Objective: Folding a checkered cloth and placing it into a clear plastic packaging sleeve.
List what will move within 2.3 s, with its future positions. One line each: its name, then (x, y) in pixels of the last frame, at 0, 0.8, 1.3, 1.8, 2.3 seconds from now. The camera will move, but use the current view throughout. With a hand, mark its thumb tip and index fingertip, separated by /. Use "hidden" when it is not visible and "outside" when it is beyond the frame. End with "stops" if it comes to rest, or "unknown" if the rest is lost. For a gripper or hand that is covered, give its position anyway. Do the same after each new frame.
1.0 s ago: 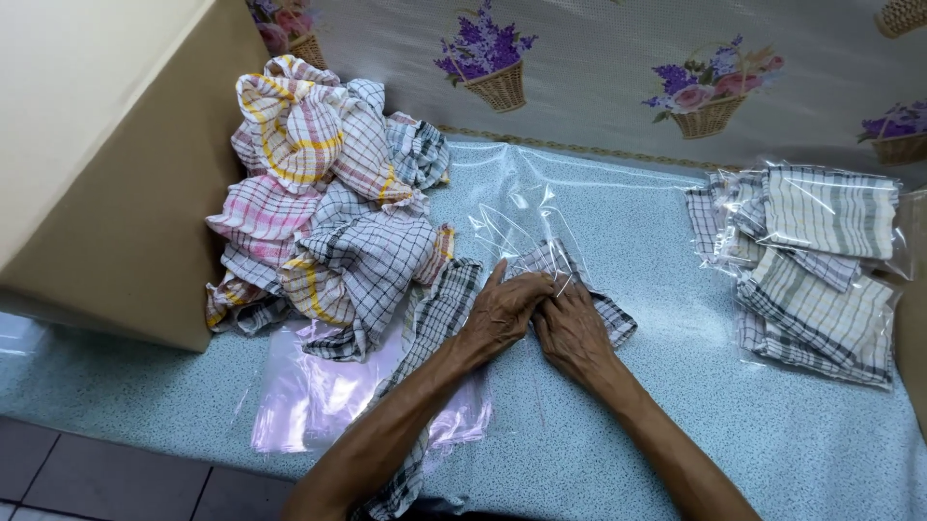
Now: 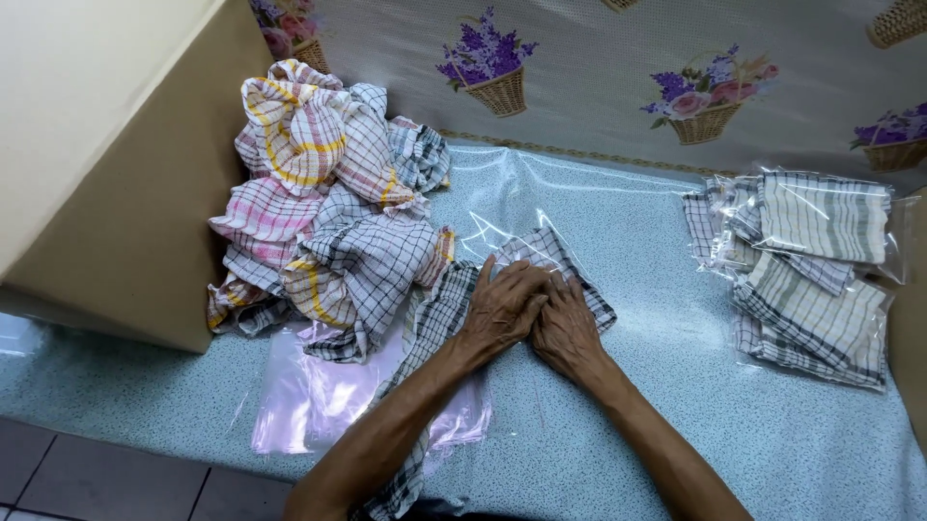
left hand: (546, 295)/(550, 280) (565, 285)/(554, 298) (550, 309)/(568, 283) (537, 288)/(549, 280) (547, 278)/(556, 268)

